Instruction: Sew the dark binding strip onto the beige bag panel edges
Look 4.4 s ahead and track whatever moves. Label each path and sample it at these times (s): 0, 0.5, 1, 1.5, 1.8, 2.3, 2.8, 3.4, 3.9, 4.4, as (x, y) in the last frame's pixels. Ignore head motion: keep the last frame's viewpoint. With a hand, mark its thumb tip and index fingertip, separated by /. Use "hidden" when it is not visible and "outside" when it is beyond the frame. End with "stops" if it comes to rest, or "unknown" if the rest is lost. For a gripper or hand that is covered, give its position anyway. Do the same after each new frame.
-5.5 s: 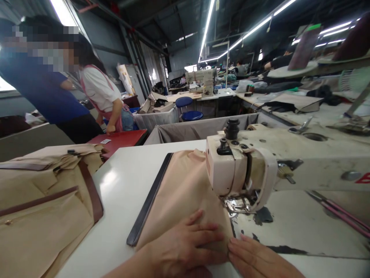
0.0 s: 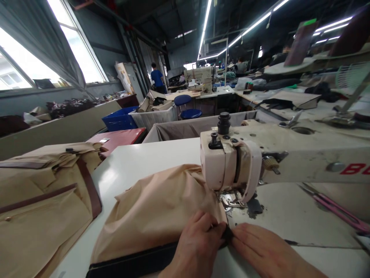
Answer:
beige bag panel with black trim: (162, 216) (169, 189) (170, 187) stops
left hand: (224, 234)/(225, 229) (219, 210)/(224, 209) (221, 215)/(224, 217) (220, 212)/(226, 216) (220, 213)/(226, 210) (220, 213)/(225, 212) (220, 211)/(223, 217) (220, 211)/(223, 215) (222, 212)/(225, 213) (219, 211)/(223, 214)
right hand: (251, 249)/(230, 248) (239, 226)/(222, 217) (242, 227)/(222, 214) (241, 227)/(222, 216) (240, 228)/(223, 217) (239, 227)/(221, 215) (241, 228)/(223, 217) (242, 229)/(223, 214) (244, 228)/(223, 214) (244, 226)/(225, 212)

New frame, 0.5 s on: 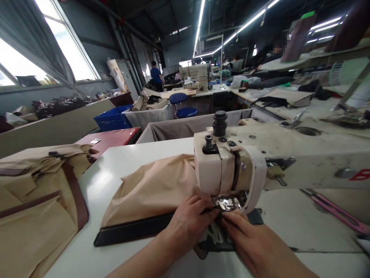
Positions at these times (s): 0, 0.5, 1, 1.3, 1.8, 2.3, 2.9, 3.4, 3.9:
left hand: (216, 216)/(221, 215) (218, 222)/(221, 223) (218, 219)/(223, 222) (218, 220)/(223, 216) (218, 219)/(222, 218) (217, 218)/(221, 224) (217, 218)/(220, 221) stops

